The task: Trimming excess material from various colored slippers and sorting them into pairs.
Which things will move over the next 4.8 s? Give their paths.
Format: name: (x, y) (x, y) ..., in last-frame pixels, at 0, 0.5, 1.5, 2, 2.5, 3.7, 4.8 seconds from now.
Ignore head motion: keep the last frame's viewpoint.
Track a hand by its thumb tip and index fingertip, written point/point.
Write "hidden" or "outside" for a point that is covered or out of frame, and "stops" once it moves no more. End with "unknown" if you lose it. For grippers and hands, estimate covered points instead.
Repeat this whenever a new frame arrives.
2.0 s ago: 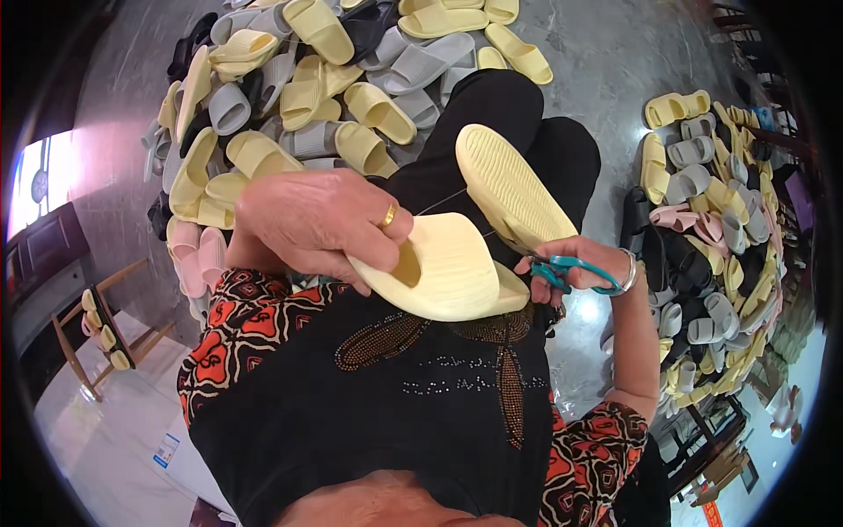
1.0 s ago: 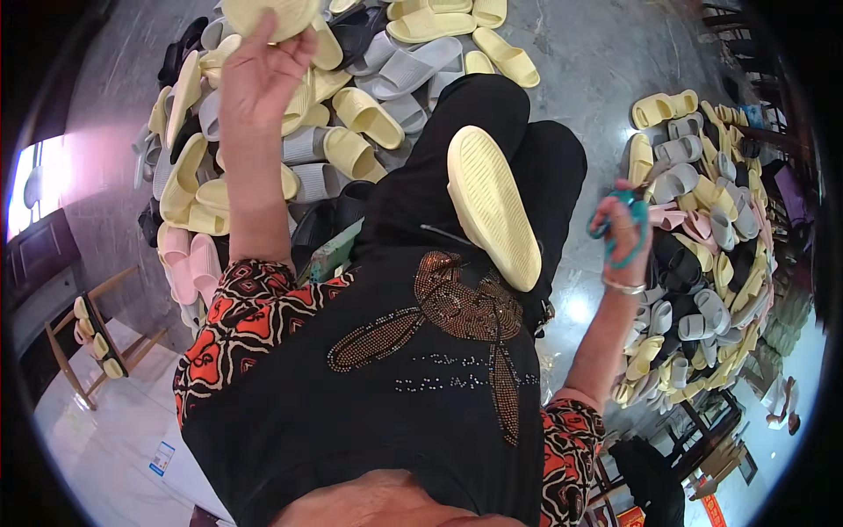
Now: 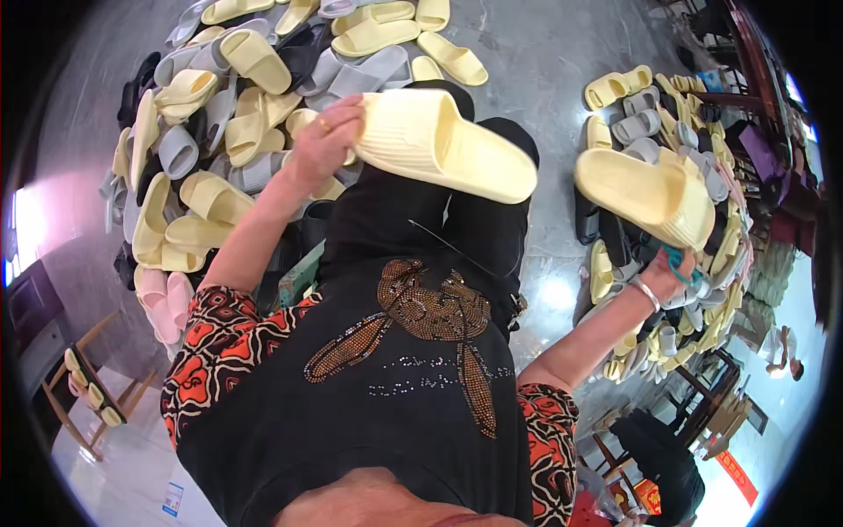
teal-handled scissors: (680, 263) (576, 227) (544, 213) (502, 190) (676, 210) (523, 256) (546, 261)
yellow slipper: (441, 145) (448, 167) (422, 174) (373, 166) (627, 70) hidden hidden
yellow slipper: (645, 195) (544, 171) (503, 197) (479, 180) (686, 142) hidden hidden
left hand: (354, 126)/(359, 117) (375, 163)/(386, 157) (375, 138)/(386, 129) (331, 155)/(340, 127) (325, 120)/(350, 126) (313, 178)/(301, 162) outside
right hand: (686, 249)/(690, 245) (580, 211)/(584, 204) (543, 201)/(546, 189) (485, 191)/(507, 167) (682, 194)/(682, 191) (534, 247)/(529, 248) (552, 244)/(546, 245)

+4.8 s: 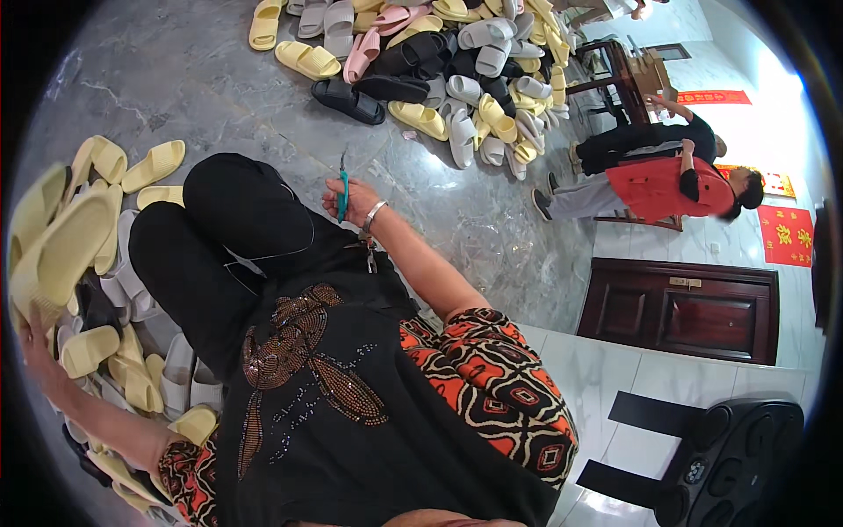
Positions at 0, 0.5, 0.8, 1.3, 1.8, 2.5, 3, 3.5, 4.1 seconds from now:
teal-handled scissors: (342, 192) (351, 178) (329, 186) (249, 274) (262, 288) (231, 223) (183, 291) (388, 86) (340, 137)
yellow slipper: (63, 253) (186, 292) (185, 295) (184, 345) (191, 361) (188, 367) (85, 379) (158, 302) (176, 279)
yellow slipper: (36, 211) (174, 179) (164, 191) (153, 244) (185, 277) (200, 298) (237, 304) (293, 121) (308, 231)
left hand: (35, 319)/(32, 308) (153, 306)/(148, 290) (173, 310)/(163, 303) (193, 372)/(177, 364) (201, 390)/(185, 378) (194, 402)/(175, 389) (99, 438)/(96, 431) (108, 325)/(116, 321) (151, 282)/(148, 283)
right hand: (328, 180)/(329, 183) (343, 164)/(343, 168) (331, 185)/(308, 181) (244, 287)/(243, 280) (279, 302)/(258, 296) (235, 271)/(213, 231) (201, 291)/(170, 269) (344, 71)/(336, 36) (336, 146)/(315, 147)

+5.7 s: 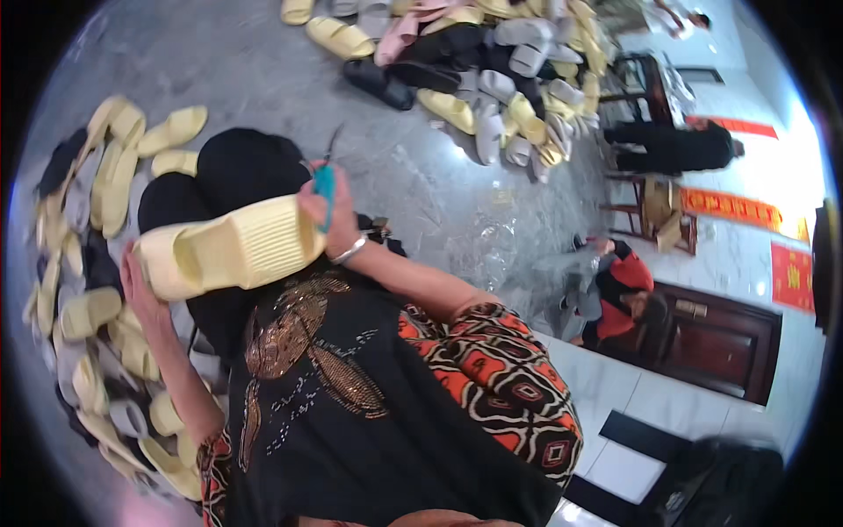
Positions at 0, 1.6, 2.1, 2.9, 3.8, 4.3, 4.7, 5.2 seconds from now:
teal-handled scissors: (325, 184) (302, 187) (394, 157) (398, 155) (344, 155) (265, 168) (246, 181) (484, 11)
yellow slipper: (184, 260) (179, 262) (255, 240) (262, 227) (223, 240) (191, 289) (186, 283) outside
yellow slipper: (270, 241) (249, 222) (342, 183) (348, 176) (291, 189) (210, 219) (200, 222) outside
left hand: (143, 255)/(135, 236) (125, 251)/(127, 231) (136, 246)/(143, 232) (218, 239)/(212, 234) (171, 252)/(182, 245) (162, 314)/(172, 304) (162, 316)/(168, 310) (169, 303)/(178, 306)
right hand: (325, 177)/(322, 166) (275, 219)/(287, 172) (374, 161)/(375, 149) (378, 157)/(385, 138) (328, 179)/(321, 159) (243, 176)/(246, 160) (224, 198)/(229, 184) outside

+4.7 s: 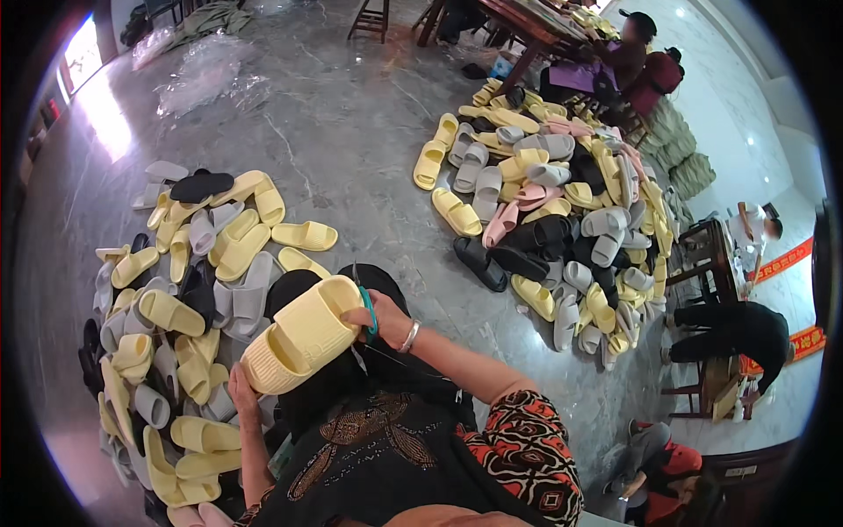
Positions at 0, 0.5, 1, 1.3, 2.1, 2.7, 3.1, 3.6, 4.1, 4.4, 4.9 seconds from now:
teal-handled scissors: (366, 307) (557, 208) (458, 310) hidden hidden hidden (470, 320) (480, 310) (404, 335) (454, 248) (384, 337)
yellow slipper: (274, 358) (599, 111) hidden hidden hidden hidden hidden hidden hidden hidden hidden
yellow slipper: (320, 319) (621, 116) hidden hidden hidden hidden hidden hidden hidden hidden hidden
grey slipper: (253, 291) (253, 291) hidden hidden (247, 290) (259, 305) (225, 244) (362, 392) (372, 400) (352, 365) (212, 328)
grey slipper: (224, 302) (224, 302) (224, 302) (224, 302) (224, 302) (224, 302) (242, 315) (278, 320) (296, 319) stops
left hand: (240, 368)/(247, 368) (248, 364)/(254, 371) (262, 254)/(266, 240) (484, 289)/(493, 289) (259, 315)/(255, 309) (260, 323)/(260, 320) (223, 249)/(225, 236) (369, 418)/(369, 410) (377, 435)/(374, 426) (334, 401)/(342, 386) (132, 299)/(130, 296)
right hand: (348, 311)/(350, 303) (569, 184)/(557, 187) (454, 294)/(452, 300) (479, 312)/(473, 313) (475, 334)/(478, 336) (463, 335)/(466, 326) (457, 322)/(464, 313) (468, 311)/(471, 302) (413, 346)/(389, 338) (455, 231)/(432, 230) (370, 357)/(365, 327)

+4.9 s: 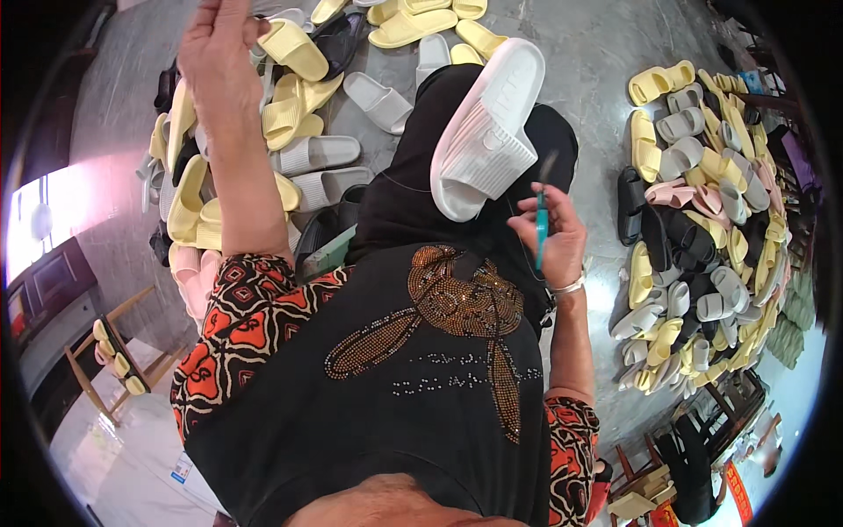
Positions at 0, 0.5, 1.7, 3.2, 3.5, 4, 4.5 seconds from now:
teal-handled scissors: (541, 215) (409, 208) (720, 189) (554, 83) (528, 89) (551, 93) (789, 260)
grey slipper: (388, 79) outside (627, 92) (488, 128) (479, 142) (494, 137) (785, 149)
grey slipper: (486, 129) (486, 129) (486, 129) (444, 196) (437, 214) (440, 214) (773, 110)
left hand: outside (214, 6)/(222, 6) (452, 209)/(446, 189) (416, 125)/(425, 132) (419, 122)/(437, 128) (427, 121)/(445, 124) (352, 122)/(358, 132)
right hand: (510, 223)/(530, 187) (422, 212)/(410, 186) (708, 161)/(725, 167) (529, 91)/(545, 61) (508, 99)/(527, 63) (524, 124)/(526, 76) (772, 235)/(777, 235)

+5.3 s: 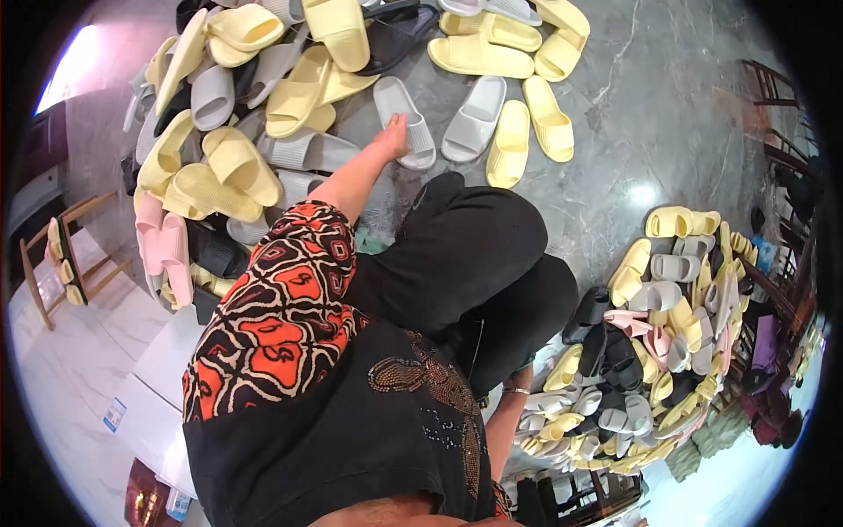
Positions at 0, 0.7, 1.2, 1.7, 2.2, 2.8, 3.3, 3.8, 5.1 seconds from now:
teal-handled scissors: (615, 406) (542, 355) (536, 375) (525, 429) (522, 381) (485, 354) (513, 358) (531, 413) (527, 408)
grey slipper: (404, 123) (451, 92) (482, 409) (373, 317) (361, 312) (351, 97) (435, 287) (470, 304) (455, 317)
grey slipper: (474, 119) (542, 217) (631, 441) (487, 444) (487, 444) (487, 444) (499, 427) (524, 457) (493, 422)
left hand: (407, 145)/(403, 120) (478, 83)/(465, 69) (485, 455)/(522, 419) (387, 345)/(405, 328) (362, 327)/(383, 311) (299, 75)/(313, 42) (438, 328)/(435, 305) (411, 338)/(462, 316) (399, 275)/(468, 289)
right hand: (527, 347)/(520, 341) (555, 343)/(556, 336) (556, 370)/(555, 358) (548, 453)/(523, 400) (557, 387)/(513, 354) (483, 359)/(511, 346) (500, 359)/(534, 347) (528, 417)/(545, 406) (514, 403)/(541, 390)

